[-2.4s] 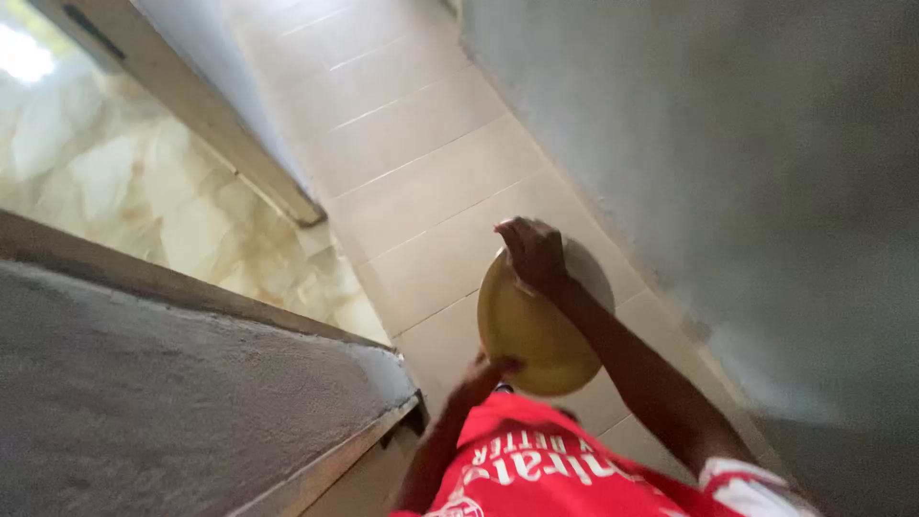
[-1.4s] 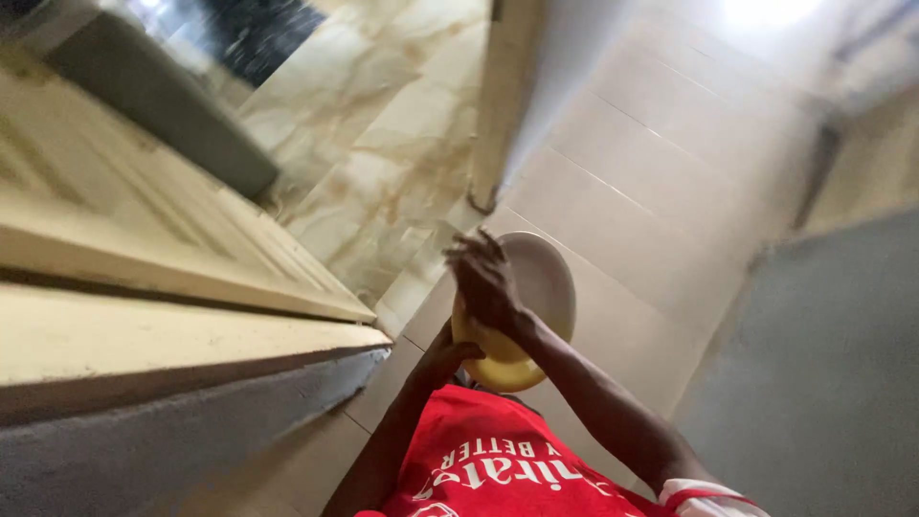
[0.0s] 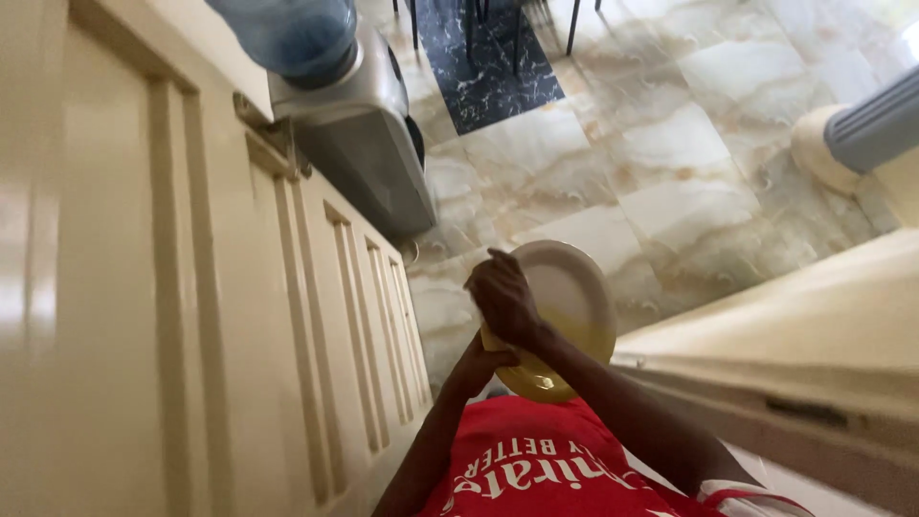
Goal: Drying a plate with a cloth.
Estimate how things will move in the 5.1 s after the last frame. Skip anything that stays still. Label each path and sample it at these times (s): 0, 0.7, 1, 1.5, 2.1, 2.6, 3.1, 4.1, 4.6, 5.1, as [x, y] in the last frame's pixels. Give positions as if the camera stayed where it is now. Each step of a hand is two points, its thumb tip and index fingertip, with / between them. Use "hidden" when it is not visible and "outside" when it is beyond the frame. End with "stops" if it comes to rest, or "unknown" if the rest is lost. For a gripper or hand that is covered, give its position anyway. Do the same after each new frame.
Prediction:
yellow and beige plate: [549, 322] [577, 140] [576, 74] outside outside outside outside outside outside outside
small white cloth: hidden [552, 46] outside outside outside outside outside outside outside outside
left hand: [514, 359]/[507, 318] [539, 167]/[544, 149] [538, 98]/[545, 81] outside outside outside outside outside outside outside
right hand: [475, 283]/[473, 287] [500, 69]/[518, 77] outside outside outside outside outside outside outside outside

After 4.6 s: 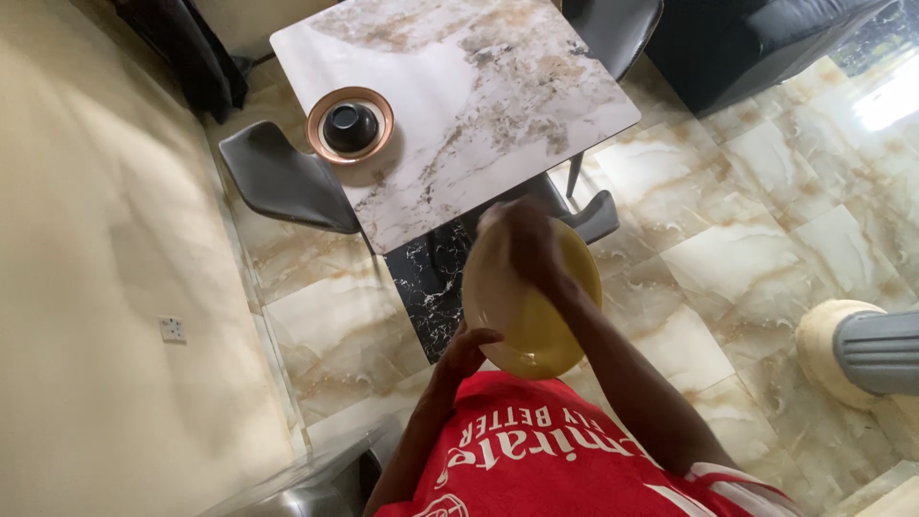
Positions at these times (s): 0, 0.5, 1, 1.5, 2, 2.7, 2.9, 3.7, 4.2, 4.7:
yellow and beige plate: [531, 297] [523, 294] [507, 275] [497, 277] [503, 277] [513, 284] [512, 284] [519, 285] [502, 273] [509, 279]
small white cloth: [494, 220] [509, 225] [463, 248] [520, 218] [475, 220] [442, 241] [490, 198] [482, 217] [516, 222] [483, 223]
left hand: [498, 335]/[501, 314] [451, 296]/[483, 287] [446, 287]/[478, 272] [463, 300]/[478, 286] [462, 298]/[481, 286] [469, 302]/[488, 293] [469, 305]/[485, 295] [488, 319]/[490, 300] [469, 298]/[485, 283] [472, 306]/[482, 290]
right hand: [531, 211]/[526, 198] [509, 212]/[505, 202] [477, 273]/[468, 242] [510, 264]/[512, 213] [487, 277]/[474, 240] [469, 288]/[447, 249] [492, 262]/[482, 212] [499, 267]/[484, 228] [523, 276]/[512, 235] [496, 290]/[477, 255]

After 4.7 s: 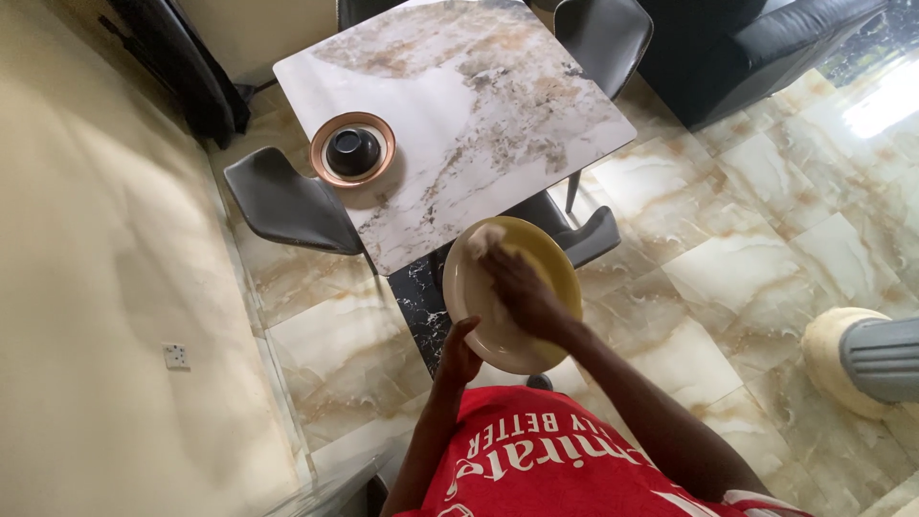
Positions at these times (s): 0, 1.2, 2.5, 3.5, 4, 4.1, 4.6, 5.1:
yellow and beige plate: [513, 296] [509, 292] [527, 297] [538, 313] [538, 310] [535, 306] stops
small white cloth: [485, 241] [511, 235] [483, 271] [491, 250] [484, 291] [477, 307] [479, 311] [502, 283]
left hand: [476, 324]/[485, 307] [484, 330]/[484, 312] [484, 313]/[503, 297] [502, 340]/[507, 311] [499, 330]/[504, 302] [499, 332]/[504, 294] [500, 337]/[497, 298] [491, 330]/[498, 294]
right hand: [500, 307]/[481, 273] [519, 288]/[505, 251] [484, 298]/[480, 292] [491, 242]/[491, 247] [478, 248]/[494, 263] [462, 274]/[475, 279] [463, 270]/[466, 278] [478, 247]/[478, 253]

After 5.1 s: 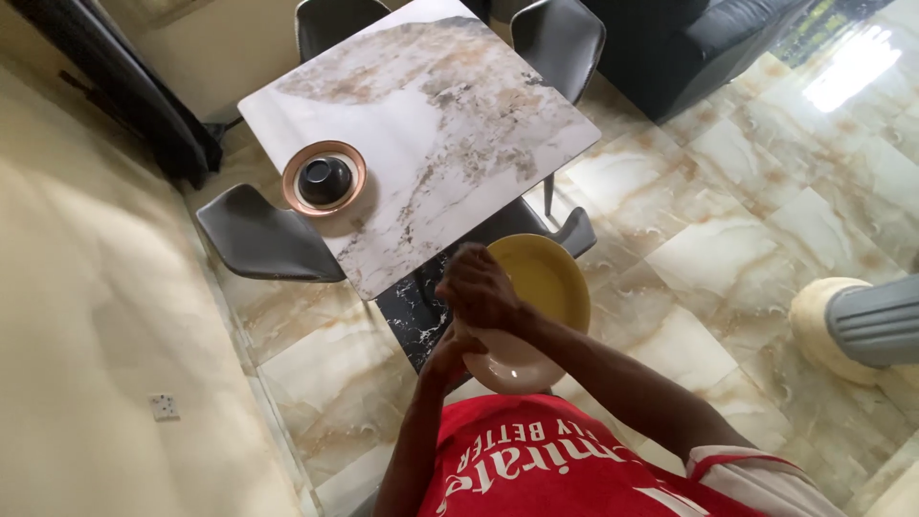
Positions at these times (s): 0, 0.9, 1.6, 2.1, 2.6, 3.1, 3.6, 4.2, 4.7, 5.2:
yellow and beige plate: [521, 313] [506, 303] [480, 298] [489, 308] [497, 309] [457, 301] [495, 317] [478, 305] [487, 309] [496, 309]
small white cloth: [484, 300] [515, 253] [509, 256] [469, 252] [443, 273] [491, 276] [420, 289] [485, 262] [479, 254] [461, 267]
left hand: [480, 347]/[484, 309] [473, 338]/[475, 308] [423, 320]/[450, 300] [424, 325]/[456, 306] [436, 326]/[457, 305] [409, 329]/[424, 307] [435, 327]/[456, 308] [421, 323]/[444, 304] [425, 327]/[451, 308] [428, 325]/[459, 304]
right hand: [456, 267]/[457, 273] [498, 248]/[497, 246] [512, 299]/[505, 258] [481, 303]/[472, 266] [459, 311]/[449, 298] [492, 312]/[479, 281] [440, 315]/[418, 279] [473, 303]/[481, 258] [480, 292]/[471, 255] [468, 311]/[456, 274]

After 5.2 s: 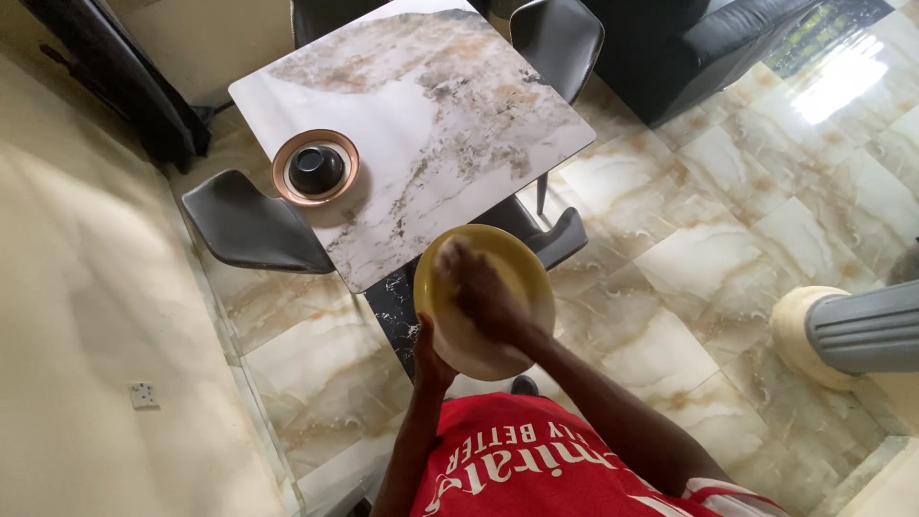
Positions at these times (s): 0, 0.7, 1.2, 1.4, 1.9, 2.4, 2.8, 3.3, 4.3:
yellow and beige plate: [484, 302] [480, 305] [476, 302] [474, 308] [490, 313] [487, 307] [457, 300] [497, 317] [508, 318]
small white cloth: [451, 258] [435, 287] [437, 309] [481, 267] [469, 268] [443, 292] [483, 297] [440, 279] [451, 268]
left hand: [416, 316]/[448, 296] [413, 322]/[435, 303] [416, 321]/[438, 303] [414, 325]/[437, 306] [430, 329]/[449, 312] [428, 324]/[446, 306] [412, 324]/[428, 304] [468, 338]/[466, 309] [457, 334]/[469, 314]
right hand: [456, 303]/[446, 265] [460, 336]/[446, 295] [458, 326]/[430, 314] [486, 287]/[468, 272] [478, 284]/[469, 277] [459, 332]/[454, 321] [491, 321]/[489, 317] [449, 306]/[426, 285] [445, 262]/[450, 264]

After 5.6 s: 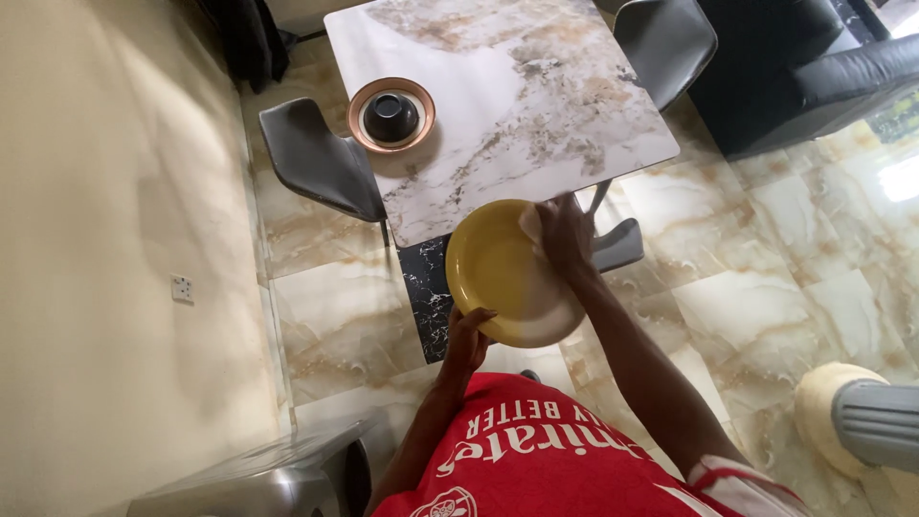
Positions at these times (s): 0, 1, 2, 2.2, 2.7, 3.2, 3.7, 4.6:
yellow and beige plate: [517, 273] [507, 262] [521, 270] [505, 264] [541, 290] [520, 272] [504, 270] [495, 268]
small white cloth: [533, 225] [512, 282] [546, 255] [537, 296] [529, 239] [486, 256] [494, 307] [474, 314]
left hand: [490, 312]/[491, 295] [474, 285]/[479, 272] [467, 280]/[486, 272] [449, 274]/[472, 264] [476, 284]/[499, 277] [457, 280]/[485, 263] [447, 292]/[462, 271] [424, 283]/[460, 265]
right hand: [533, 227]/[537, 209] [516, 293]/[509, 278] [542, 275]/[548, 232] [546, 314]/[540, 280] [525, 266]/[528, 226] [516, 273]/[510, 235] [503, 318]/[486, 300] [495, 338]/[468, 309]

